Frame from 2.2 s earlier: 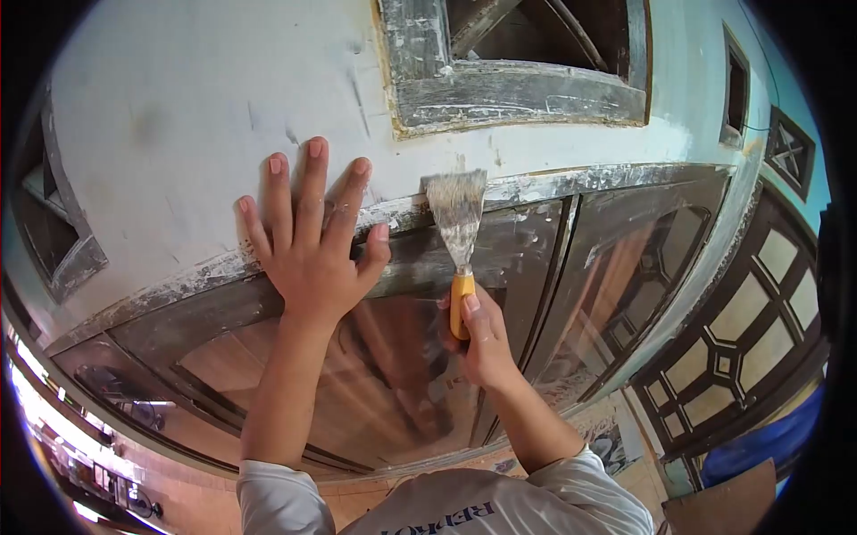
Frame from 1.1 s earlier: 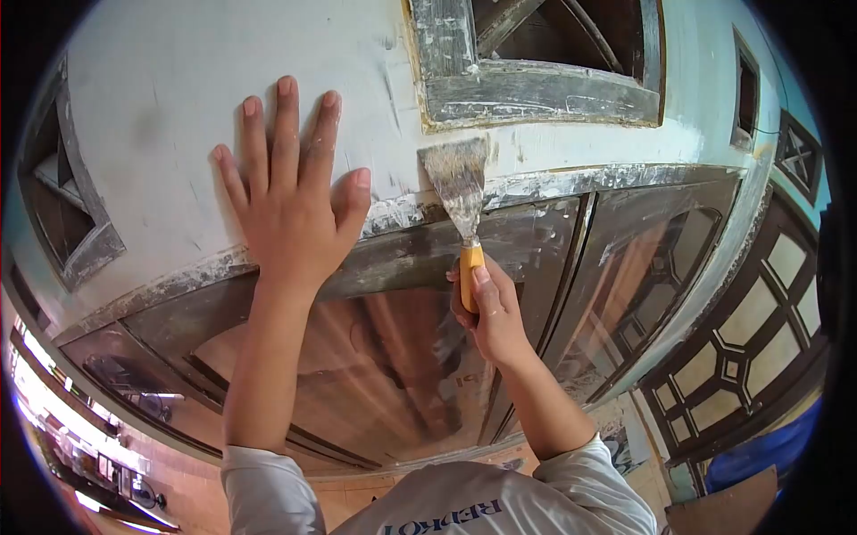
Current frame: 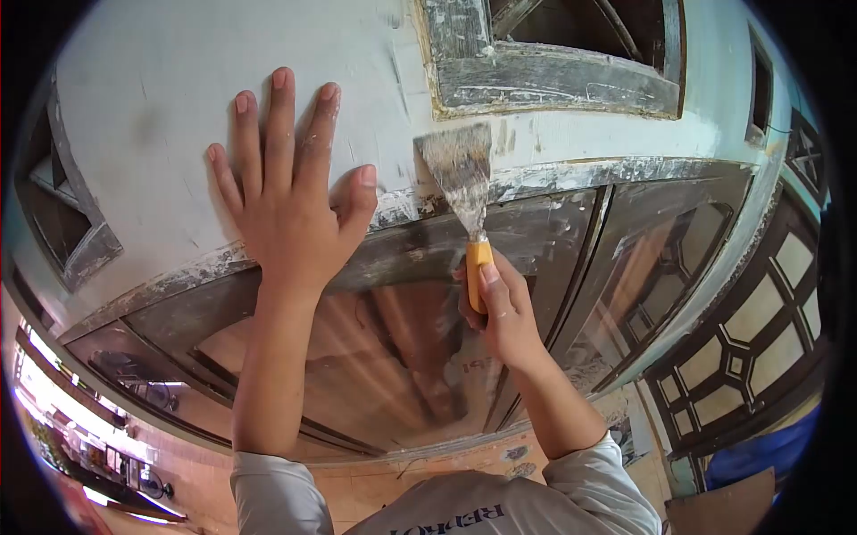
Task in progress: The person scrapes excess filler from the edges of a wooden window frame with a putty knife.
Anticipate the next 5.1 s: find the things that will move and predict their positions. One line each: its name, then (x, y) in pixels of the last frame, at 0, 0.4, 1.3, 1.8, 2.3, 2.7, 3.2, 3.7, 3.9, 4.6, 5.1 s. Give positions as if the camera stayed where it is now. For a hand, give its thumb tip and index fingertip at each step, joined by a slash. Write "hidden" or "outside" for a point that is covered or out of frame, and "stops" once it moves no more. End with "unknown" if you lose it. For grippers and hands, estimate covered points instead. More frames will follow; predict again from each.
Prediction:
putty knife with yellow handle: (473, 219) (476, 244) (480, 219) (511, 231) (518, 225) (538, 200) (535, 214) (537, 221) (542, 220) (543, 208) (557, 219)
right hand: (485, 269)/(453, 280) (489, 285)/(457, 292) (492, 266)/(458, 278) (525, 268)/(489, 277) (533, 261)/(496, 272) (553, 240)/(515, 251) (550, 254)/(512, 266) (553, 252)/(516, 266) (556, 253)/(520, 267) (556, 245)/(520, 260) (574, 247)/(538, 255)

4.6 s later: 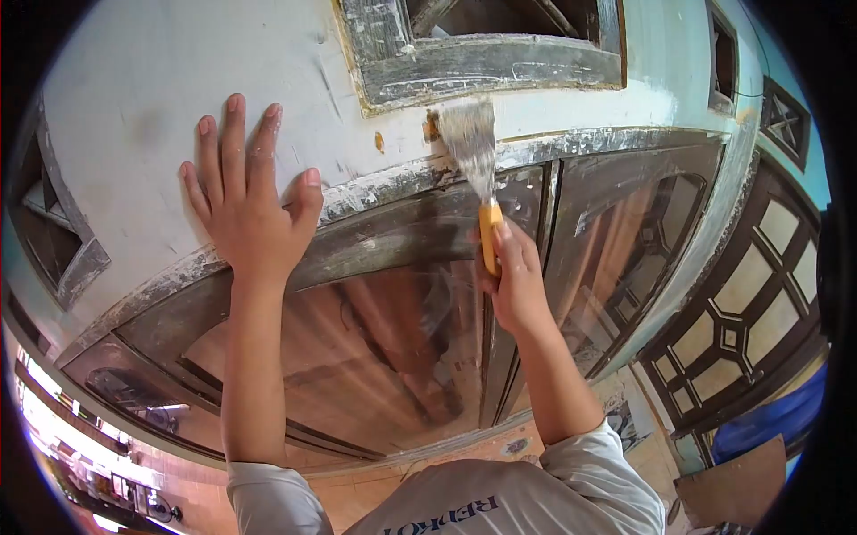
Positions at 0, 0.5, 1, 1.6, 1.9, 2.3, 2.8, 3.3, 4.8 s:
putty knife with yellow handle: (483, 189) (501, 198) (531, 175) (498, 194) (527, 123) (506, 195) (506, 208) (542, 181) (671, 145)
right hand: (499, 222)/(467, 240) (520, 223)/(488, 235) (527, 219)/(508, 208) (502, 237)/(512, 219) (520, 172)/(536, 158) (499, 234)/(518, 230) (511, 260)/(522, 229) (537, 223)/(547, 203) (669, 174)/(663, 167)

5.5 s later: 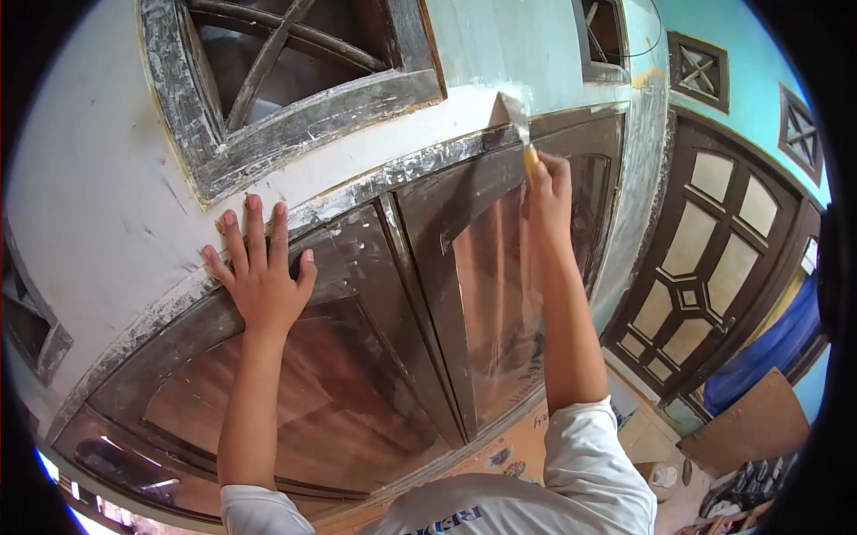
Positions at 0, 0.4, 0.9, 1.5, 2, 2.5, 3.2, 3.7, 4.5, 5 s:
putty knife with yellow handle: (524, 135) (514, 142) (495, 128) (427, 180) (236, 356) (136, 388) (128, 374) (108, 353) (114, 356) (115, 389)
left hand: (300, 250)/(281, 203) (301, 251)/(279, 204) (292, 272)/(273, 218) (283, 297)/(257, 247) (251, 383)/(265, 364) (148, 400)/(153, 395) (132, 393)/(141, 385) (115, 377)/(129, 375) (118, 379)/(135, 381) (118, 409)/(136, 411)
right hand: (536, 161)/(530, 158) (528, 167)/(524, 161) (514, 159)/(511, 151) (452, 223)/(453, 210) (276, 411)/(265, 381) (82, 211)/(59, 190) (74, 210)/(50, 194) (74, 206)/(51, 192) (78, 197)/(57, 180) (96, 299)/(65, 273)

